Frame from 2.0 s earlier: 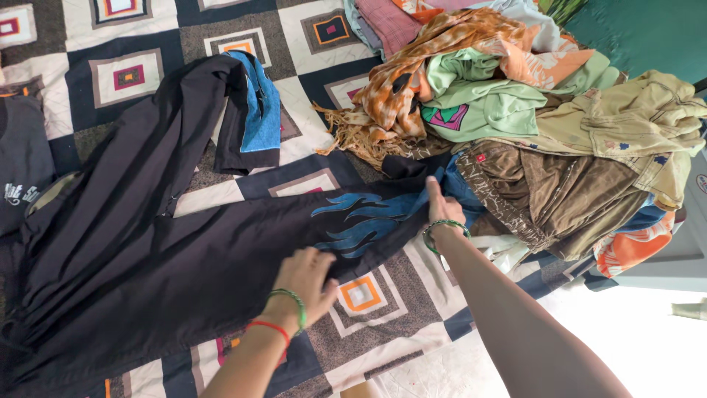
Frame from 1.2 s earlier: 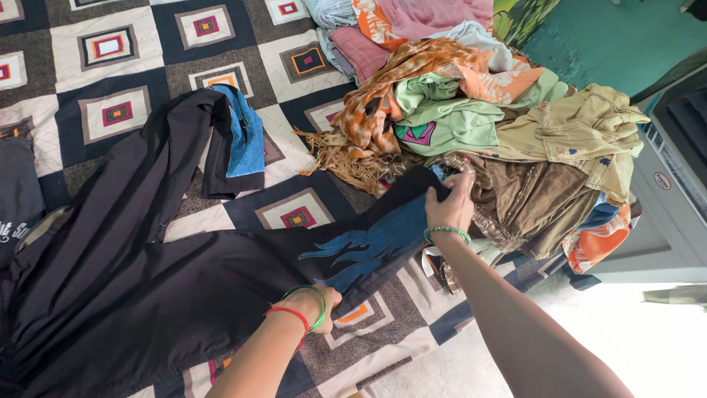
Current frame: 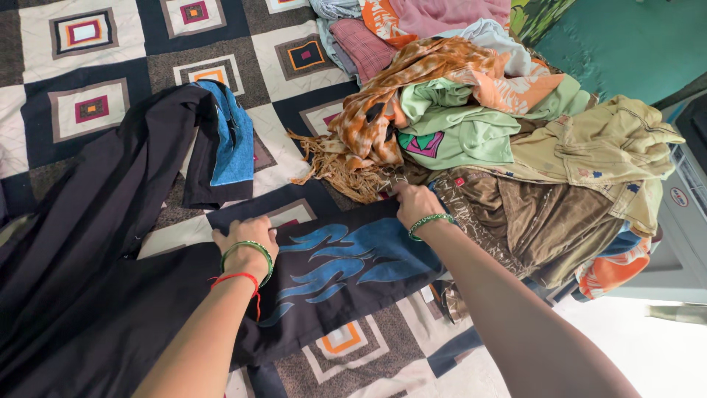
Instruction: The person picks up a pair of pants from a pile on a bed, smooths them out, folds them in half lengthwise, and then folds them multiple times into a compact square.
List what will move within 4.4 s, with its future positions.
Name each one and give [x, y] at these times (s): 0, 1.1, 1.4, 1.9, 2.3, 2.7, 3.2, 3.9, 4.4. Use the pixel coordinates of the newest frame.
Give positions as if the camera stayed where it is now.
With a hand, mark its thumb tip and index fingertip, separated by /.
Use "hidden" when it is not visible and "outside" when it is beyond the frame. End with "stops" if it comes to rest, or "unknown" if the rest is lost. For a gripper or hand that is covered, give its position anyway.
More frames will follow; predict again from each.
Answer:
black pants with blue flame print: [149, 287] [141, 290] [135, 275] [157, 271] [172, 254] [178, 256] [173, 248] [112, 261] [110, 282]
left hand: [271, 232]/[266, 231] [267, 279]/[260, 267] [214, 292]/[197, 287] [81, 317]/[61, 313] [42, 317]/outside [60, 316]/[28, 311] [84, 331]/[88, 308] outside outside
right hand: [405, 204]/[393, 189] [361, 249]/[361, 218] [313, 255]/[322, 229] [191, 238]/[203, 219] [116, 254]/[99, 234] [84, 264]/[31, 215] [74, 254]/[65, 225] outside outside

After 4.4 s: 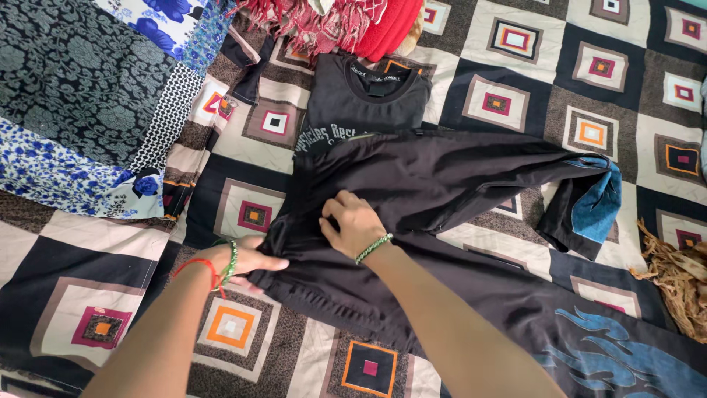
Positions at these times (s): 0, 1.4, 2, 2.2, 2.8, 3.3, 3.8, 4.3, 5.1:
black pants with blue flame print: [436, 252] [424, 268] [433, 273] [431, 271] [436, 274] [455, 296] [438, 284] [465, 302] [464, 303]
left hand: [286, 265]/[280, 253] [446, 368]/[446, 351] [504, 382]/[518, 357] [522, 384]/[536, 358] [518, 391]/[524, 373] outside/[551, 396] outside outside outside
right hand: [323, 221]/[328, 213] [493, 375]/[507, 365] outside/[543, 369] outside/[551, 368] outside/[647, 397] outside/[697, 397] [647, 369]/[659, 364] [680, 378]/[688, 377] [673, 374]/[680, 381]

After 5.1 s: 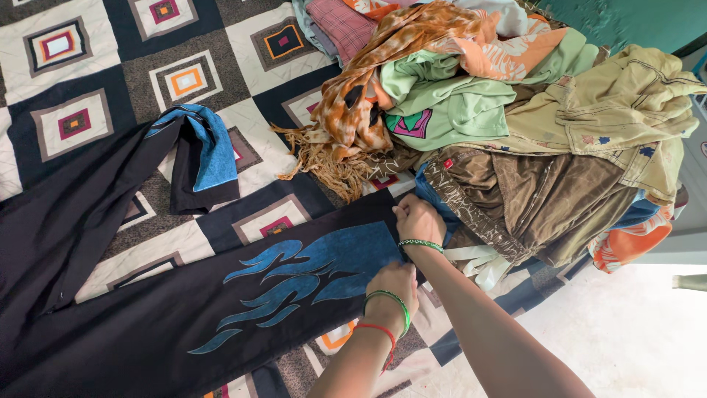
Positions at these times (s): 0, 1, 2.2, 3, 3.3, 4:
black pants with blue flame print: [116, 321] [80, 316] [94, 309] [115, 301] [109, 303] [99, 306]
left hand: [412, 282]/[409, 276] [196, 316]/[155, 313] [78, 360]/[28, 350] [13, 313]/outside [24, 287]/outside outside
right hand: [395, 209]/[404, 209] [331, 238]/[342, 198] [163, 308]/[153, 263] [103, 244]/[77, 224] [81, 232]/[30, 209] [73, 218]/[67, 199]

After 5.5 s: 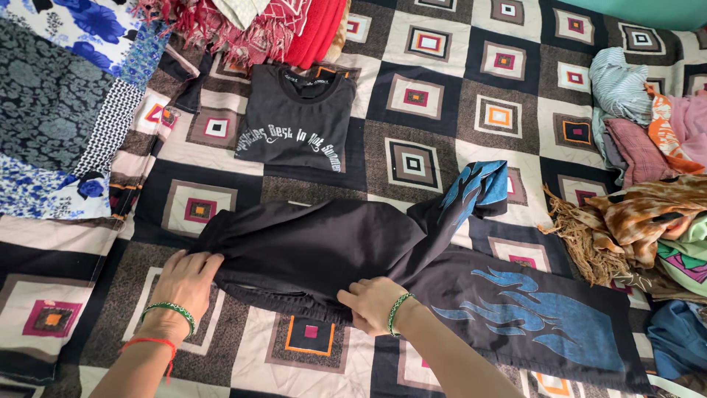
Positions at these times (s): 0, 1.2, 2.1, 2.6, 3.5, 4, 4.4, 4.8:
black pants with blue flame print: [392, 265] [396, 256] [392, 262] [393, 268] [392, 274] [386, 280] [383, 280] [377, 276]
left hand: [207, 279]/[219, 255] [327, 307]/[330, 289] [329, 313]/[341, 300] [364, 321]/[384, 301] [430, 340]/[428, 318] [472, 342]/[468, 321] [458, 343]/[455, 328] [470, 274]/[464, 273]
right hand: [358, 313]/[350, 300] [390, 301]/[383, 287] [453, 292]/[446, 284] [460, 313]/[456, 306] [491, 299]/[489, 285] [483, 297]/[482, 277] [479, 281]/[479, 262] [478, 264]/[483, 249]

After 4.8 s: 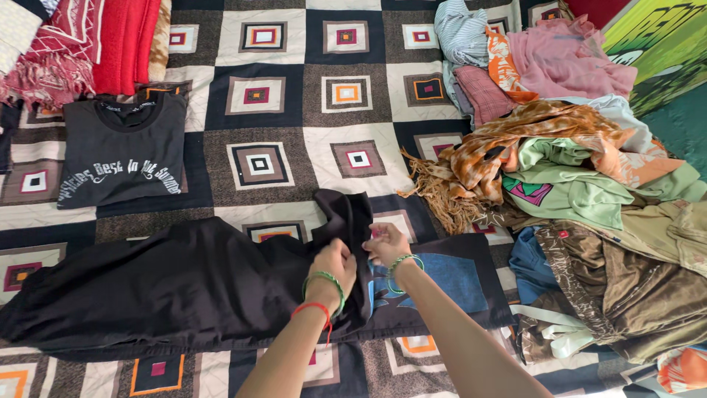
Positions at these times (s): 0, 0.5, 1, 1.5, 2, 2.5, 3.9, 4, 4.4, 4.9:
black pants with blue flame print: [260, 285] [260, 288] [253, 289] [254, 287] [268, 276] [281, 278] [310, 272] [308, 272] [291, 273] [283, 271]
left hand: [352, 259]/[348, 259] [362, 243]/[357, 252] [342, 251]/[347, 244] [359, 237]/[360, 244] [389, 306]/[377, 300] [384, 328]/[387, 317] [388, 259]/[386, 240] [389, 261]/[387, 234] [372, 273]/[350, 241] [336, 264]/[309, 233]
right hand: [366, 246]/[372, 230] [380, 266]/[369, 255] [376, 237]/[379, 223] [425, 217]/[422, 223] [493, 282]/[489, 286] [502, 283]/[509, 293] [488, 235]/[489, 230] [485, 235]/[484, 228] [389, 277]/[390, 244] [442, 265]/[470, 237]

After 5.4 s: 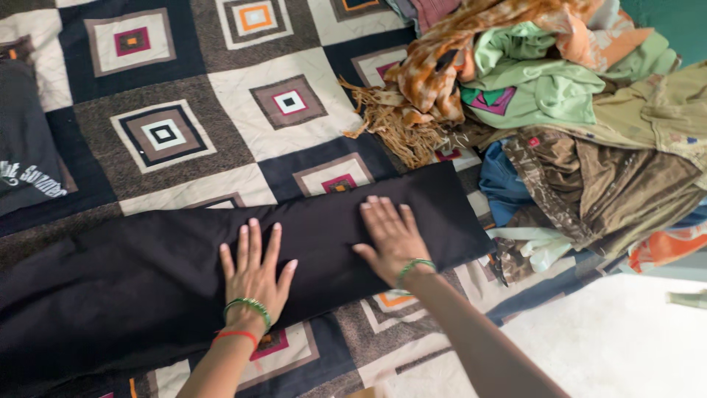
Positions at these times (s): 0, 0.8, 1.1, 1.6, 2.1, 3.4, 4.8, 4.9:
black pants with blue flame print: [210, 276] [201, 286] [207, 284] [210, 289] [219, 288] [185, 265] [168, 275] [173, 275]
left hand: [293, 262]/[275, 223] [207, 287]/[178, 251] [126, 302]/[80, 280] [88, 319]/[18, 312] [57, 309]/[16, 284] outside outside [50, 327]/[41, 321]
right hand: [358, 246]/[369, 203] [210, 300]/[209, 248] [243, 276]/[247, 229] [151, 295]/[154, 239] [176, 284]/[172, 236] [138, 209]/[132, 182] [216, 332]/[206, 318] [225, 329]/[216, 314]

